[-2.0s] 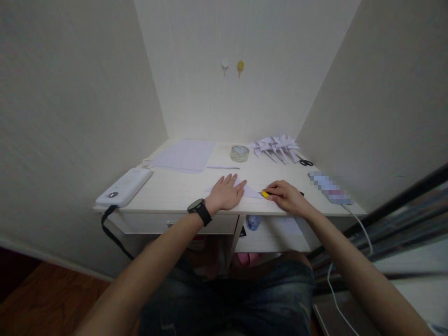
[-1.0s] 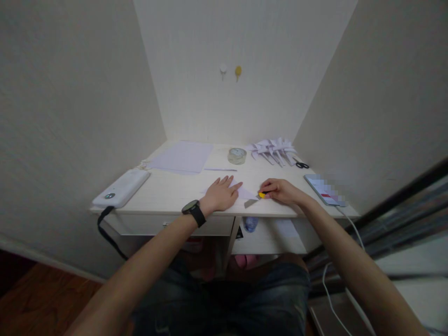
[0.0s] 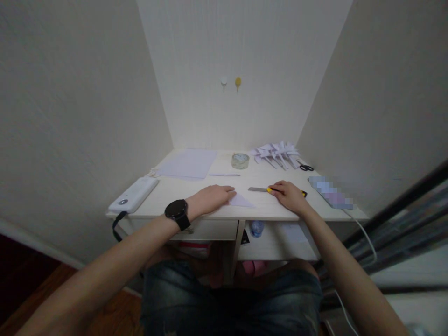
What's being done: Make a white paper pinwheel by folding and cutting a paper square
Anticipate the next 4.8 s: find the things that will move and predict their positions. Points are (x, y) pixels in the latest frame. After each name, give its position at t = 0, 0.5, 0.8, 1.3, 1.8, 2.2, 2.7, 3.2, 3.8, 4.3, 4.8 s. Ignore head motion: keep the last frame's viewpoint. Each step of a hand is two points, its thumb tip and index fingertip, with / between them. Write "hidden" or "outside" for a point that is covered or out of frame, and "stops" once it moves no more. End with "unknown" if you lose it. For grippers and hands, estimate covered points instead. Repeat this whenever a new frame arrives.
folded white paper triangle: (235, 199) (226, 179) (223, 182) (223, 182) (231, 193) stops
yellow utility knife: (277, 190) (279, 191) (268, 189) (267, 189) (259, 194) (257, 196) stops
left hand: (229, 200)/(234, 199) (221, 168)/(220, 170) (219, 174)/(214, 176) (219, 176)/(215, 178) (228, 204)/(226, 193) (242, 200)/(245, 186) (239, 192)/(232, 182) (235, 193)/(234, 184) (238, 195)/(232, 183) (234, 192)/(233, 183) (234, 193)/(233, 183)
right hand: (271, 190)/(268, 188) (272, 190)/(271, 187) (263, 190)/(261, 187) (260, 190)/(259, 187) (252, 195)/(251, 194) (250, 195)/(249, 194) (252, 197)/(248, 194) (254, 197)/(249, 194) (252, 197)/(249, 195) (251, 198)/(247, 196) (250, 197)/(246, 195)

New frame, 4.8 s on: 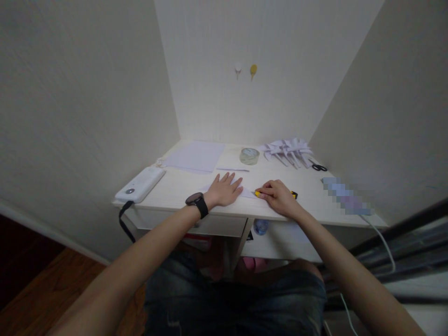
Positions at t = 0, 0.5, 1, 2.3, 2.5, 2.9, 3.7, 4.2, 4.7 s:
yellow utility knife: (267, 194) (268, 193) (293, 185) (289, 178) (289, 178) (289, 178) (284, 175) (278, 162) (302, 175)
left hand: (243, 189)/(241, 179) (243, 189)/(241, 180) (246, 190)/(237, 175) (235, 198)/(232, 180) (236, 198)/(235, 180) (241, 200)/(245, 193) (268, 168)/(265, 171) (267, 168)/(264, 174) (258, 182)/(257, 172)
right hand: (259, 194)/(254, 192) (262, 196)/(256, 195) (287, 182)/(288, 184) (236, 173)/(235, 171) (238, 173)/(234, 170) (272, 169)/(272, 166) (292, 175)/(284, 172) (290, 167)/(293, 165) (291, 167)/(277, 171)

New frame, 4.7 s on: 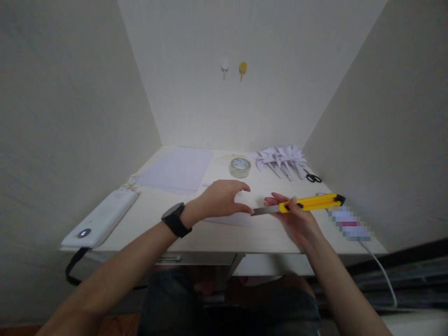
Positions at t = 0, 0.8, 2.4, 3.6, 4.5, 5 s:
yellow utility knife: (301, 204) (307, 215) (307, 219) (310, 223) stops
left hand: (251, 213)/(250, 196) (234, 223)/(238, 222) (245, 218)/(248, 223) (250, 220)/(249, 223) stops
right hand: (290, 197)/(272, 196) (297, 203)/(290, 206) (273, 218)/(272, 216) (272, 220)/(272, 220) stops

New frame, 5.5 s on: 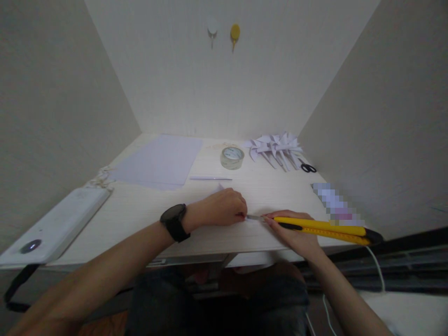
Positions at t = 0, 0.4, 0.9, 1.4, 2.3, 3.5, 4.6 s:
yellow utility knife: (309, 226) (310, 231) (309, 230) (309, 230) (309, 234) hidden (317, 248)

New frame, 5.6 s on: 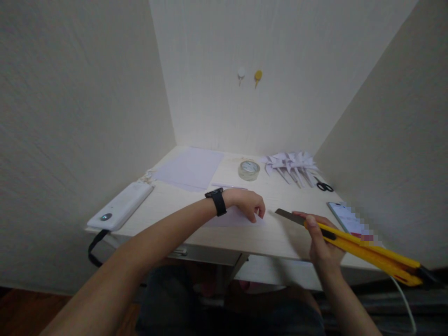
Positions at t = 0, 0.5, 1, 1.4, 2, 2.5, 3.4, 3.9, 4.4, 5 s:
folded white paper triangle: (234, 217) (234, 217) (234, 217) (234, 217) (234, 217) (235, 211) (234, 212) (240, 207) (235, 209) (238, 203)
yellow utility knife: (346, 242) (317, 215) (279, 177) (276, 194) (294, 196) (293, 202) (297, 208) stops
left hand: (252, 222)/(261, 221) (267, 213)/(264, 213) (250, 190)/(247, 197) (251, 198)/(246, 203) (255, 210)/(252, 198) (253, 203)/(247, 197) (186, 165)/(176, 154) (242, 218)/(238, 201) (229, 201)/(230, 195) (233, 207)/(231, 204)
right hand: (308, 218)/(299, 217) (291, 203)/(281, 207) (349, 153)/(340, 155) (276, 199)/(271, 187) (286, 195)/(290, 194) (286, 198)/(291, 201) (279, 198)/(276, 199) (251, 210)/(251, 198) (251, 206)/(255, 204) (257, 206)/(256, 203)

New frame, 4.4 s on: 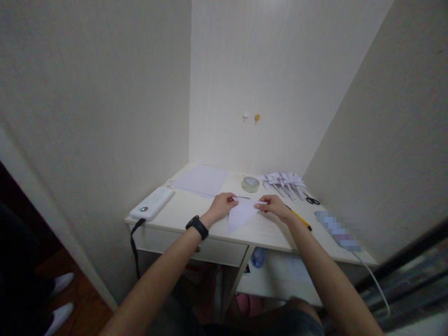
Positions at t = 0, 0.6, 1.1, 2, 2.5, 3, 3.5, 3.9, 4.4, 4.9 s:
folded white paper triangle: (242, 212) (245, 205) (252, 217) (249, 207) (250, 203) (250, 203) (250, 205) (250, 207) (249, 220) (249, 220)
yellow utility knife: (294, 214) (294, 214) (294, 214) (294, 214) (294, 214) (294, 214) (294, 214) (293, 213) (291, 206) (281, 210)
left hand: (237, 203)/(237, 200) (242, 205)/(240, 205) (248, 209)/(243, 206) (252, 210)/(250, 208) (250, 212)/(248, 209) (246, 213)/(247, 204) (244, 214)/(246, 209) (247, 212)/(247, 212) (245, 199)/(240, 195) (261, 214)/(255, 218)
right hand: (255, 207)/(258, 208) (260, 205)/(259, 205) (258, 207)/(258, 209) (257, 212)/(260, 211) (257, 211)/(259, 210) (255, 210)/(258, 210) (263, 208)/(263, 206) (289, 213)/(298, 215) (293, 211)/(294, 208) (285, 214)/(281, 206)

